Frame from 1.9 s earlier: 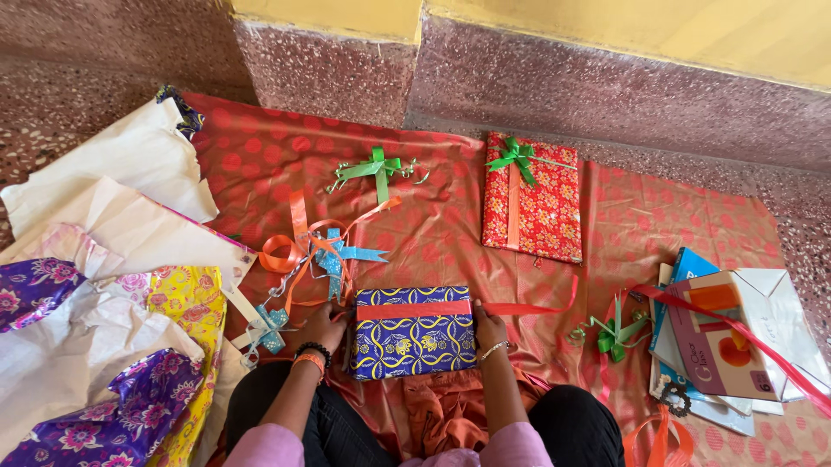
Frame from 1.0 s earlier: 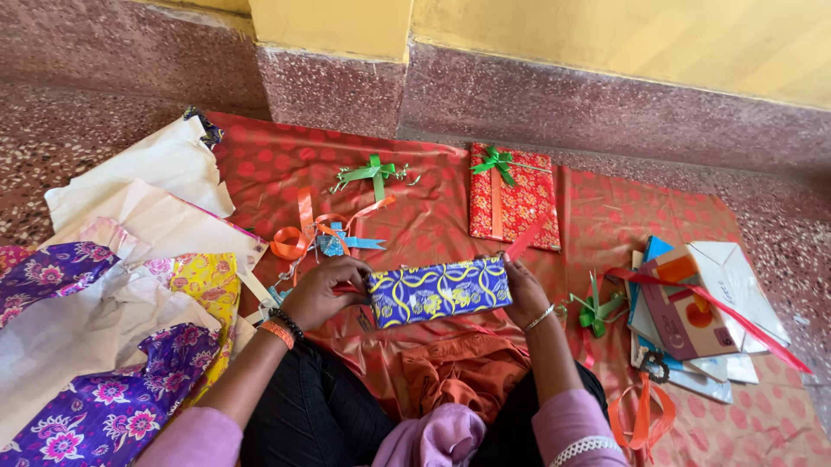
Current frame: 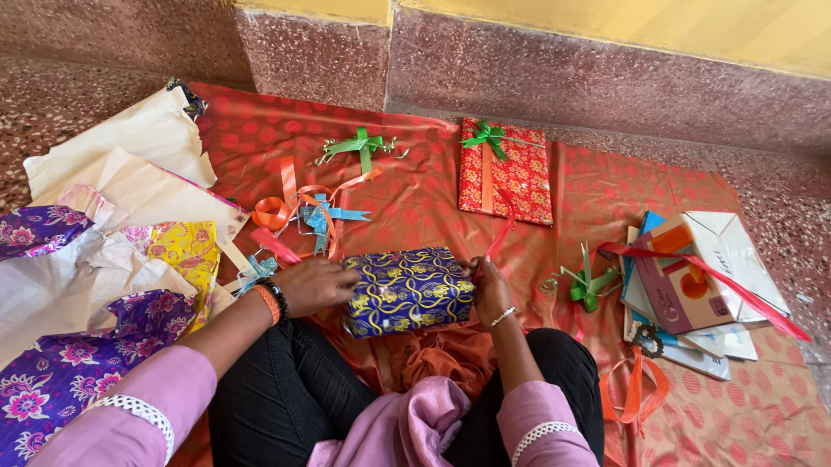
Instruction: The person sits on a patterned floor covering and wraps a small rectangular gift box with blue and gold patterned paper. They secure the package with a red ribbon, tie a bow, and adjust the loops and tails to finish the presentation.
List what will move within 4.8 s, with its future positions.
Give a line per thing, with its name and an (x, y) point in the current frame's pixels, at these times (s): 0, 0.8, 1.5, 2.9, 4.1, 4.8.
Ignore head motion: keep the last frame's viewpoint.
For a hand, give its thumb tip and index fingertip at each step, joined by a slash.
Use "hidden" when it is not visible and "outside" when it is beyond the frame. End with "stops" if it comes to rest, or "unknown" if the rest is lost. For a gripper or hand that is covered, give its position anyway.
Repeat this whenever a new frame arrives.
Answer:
red ribbon strip: (497, 243) (437, 263) (394, 267) (380, 293) (402, 287) (403, 288)
left hand: (337, 297)/(346, 295) (323, 287)/(334, 292) (373, 282)/(380, 275) (367, 287)/(368, 280) stops
right hand: (489, 257)/(474, 266) (456, 278)/(441, 279) (412, 279)/(404, 283) (384, 292)/(387, 301) (460, 283)/(455, 274) (453, 290)/(453, 284)

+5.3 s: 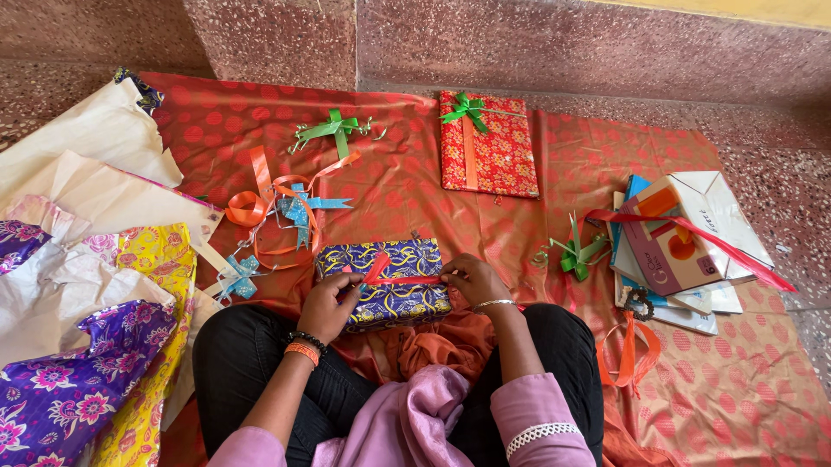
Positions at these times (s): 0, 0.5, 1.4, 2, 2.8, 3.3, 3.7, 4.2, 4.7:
red ribbon strip: (392, 279) (368, 264) (366, 263) (380, 259) (372, 272) (370, 270) (369, 270) (369, 275) (380, 270)
left hand: (360, 288)/(360, 276) (355, 287)/(355, 263) (352, 279)/(358, 275) (351, 266)/(354, 257) (364, 282)/(368, 276) (365, 277)/(361, 261) (359, 274)/(357, 255) (354, 276)/(355, 270) (369, 290)/(371, 283)
right hand: (445, 279)/(444, 272) (469, 273)/(462, 269) (419, 270)/(436, 271) (383, 280)/(384, 277) (370, 289)/(376, 292) (367, 280)/(373, 286) (371, 275)/(383, 292) (376, 273)/(392, 296) (378, 272)/(369, 276)

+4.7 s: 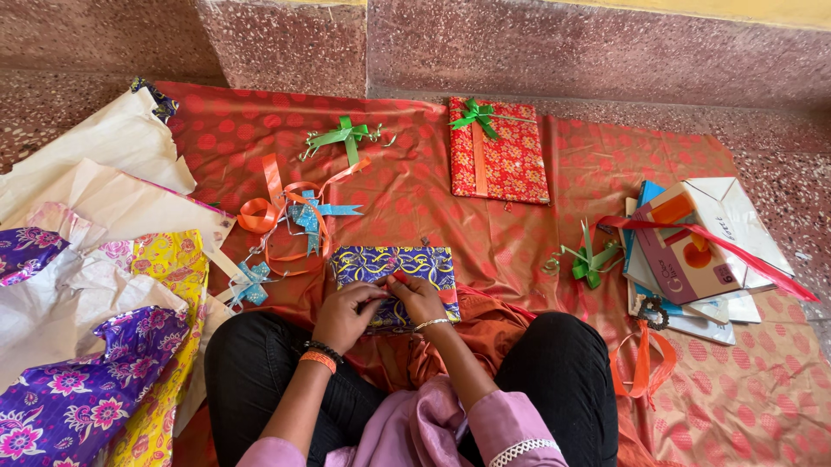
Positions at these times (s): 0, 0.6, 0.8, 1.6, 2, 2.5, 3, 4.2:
red ribbon strip: (392, 279) (383, 293) (381, 297) (381, 304) (385, 300) (375, 289) (377, 299) (369, 300)
left hand: (381, 300)/(383, 293) (367, 292)/(372, 284) (368, 292)/(370, 287) (365, 287)/(367, 291) (369, 285)/(371, 289) (370, 284)/(367, 279) (357, 289)/(347, 283) (357, 292)/(349, 287)
right hand: (390, 280)/(380, 284) (389, 286)/(382, 284) (388, 287)/(382, 285) (395, 301)/(378, 293) (388, 301)/(383, 294) (387, 302)/(382, 296) (392, 308)/(388, 298) (368, 302)/(373, 300)

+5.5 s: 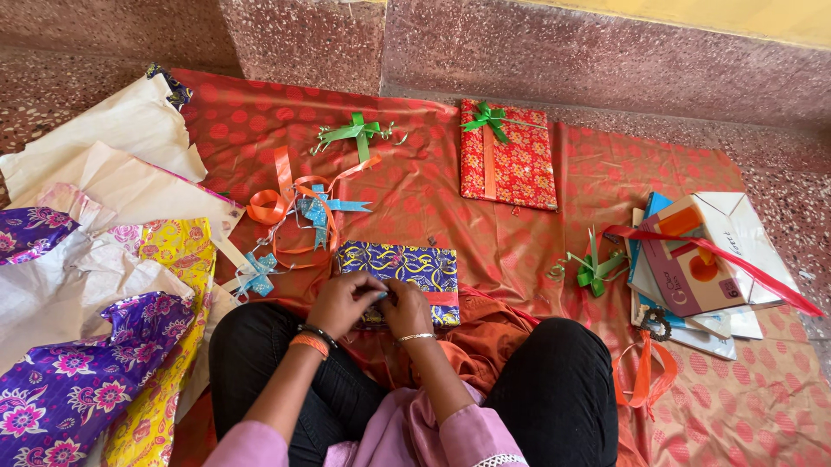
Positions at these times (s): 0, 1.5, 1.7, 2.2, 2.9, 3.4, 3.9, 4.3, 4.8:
red ribbon strip: (435, 298) (439, 300) (442, 300) (384, 284) (384, 281) (385, 276) (382, 278) stops
left hand: (378, 292)/(379, 285) (367, 291)/(374, 285) (369, 292)/(375, 286) (369, 287)/(371, 280) (372, 290)/(368, 280) (364, 290)/(373, 282) (361, 289)/(372, 283) (367, 287)/(371, 284) (368, 284)/(365, 281)
right hand: (381, 298)/(384, 286) (378, 294)/(380, 285) (380, 293)/(379, 286) (378, 290)/(382, 284) (381, 285)/(388, 284) (383, 280)/(384, 282) (384, 277)/(384, 281) (382, 291)/(391, 271) (381, 292)/(388, 282)

